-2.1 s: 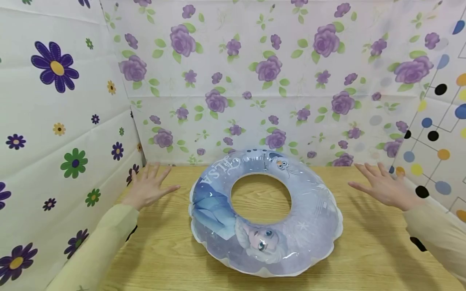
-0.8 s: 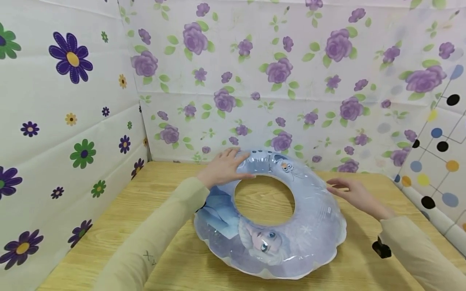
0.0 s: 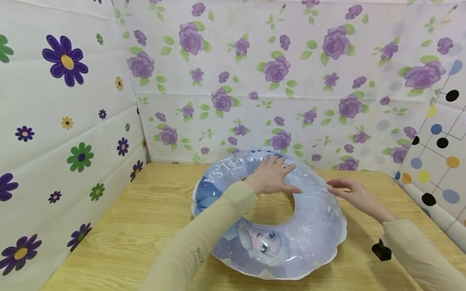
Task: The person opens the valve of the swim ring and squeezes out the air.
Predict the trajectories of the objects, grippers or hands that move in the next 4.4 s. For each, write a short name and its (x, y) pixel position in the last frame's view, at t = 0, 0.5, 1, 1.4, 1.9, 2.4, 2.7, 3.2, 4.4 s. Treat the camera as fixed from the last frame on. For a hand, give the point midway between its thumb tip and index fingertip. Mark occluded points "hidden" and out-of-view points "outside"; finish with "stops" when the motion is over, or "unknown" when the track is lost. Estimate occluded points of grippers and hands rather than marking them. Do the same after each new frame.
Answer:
left hand: (294, 176) (311, 186) (317, 194) (317, 197) stops
right hand: (323, 184) (323, 186) (325, 188) (327, 190) (322, 195) (323, 194) (324, 193) (324, 192) (323, 189)

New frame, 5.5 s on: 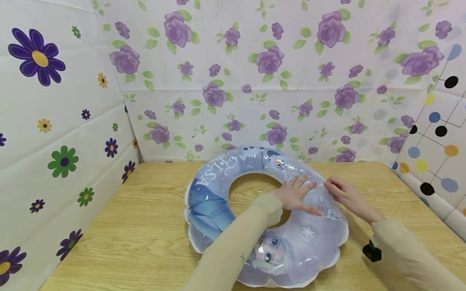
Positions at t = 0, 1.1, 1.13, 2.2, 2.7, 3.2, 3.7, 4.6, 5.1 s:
right hand: (321, 186) (320, 183) (320, 183) (322, 183) (324, 181) (325, 177) (321, 167) (277, 194) (258, 220)

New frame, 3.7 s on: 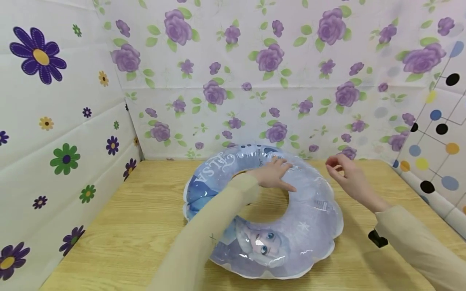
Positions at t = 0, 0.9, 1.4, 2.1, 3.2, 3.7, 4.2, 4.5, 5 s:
left hand: (290, 175) (223, 167) (222, 168) stops
right hand: (321, 165) (277, 191) (257, 217) (264, 240) stops

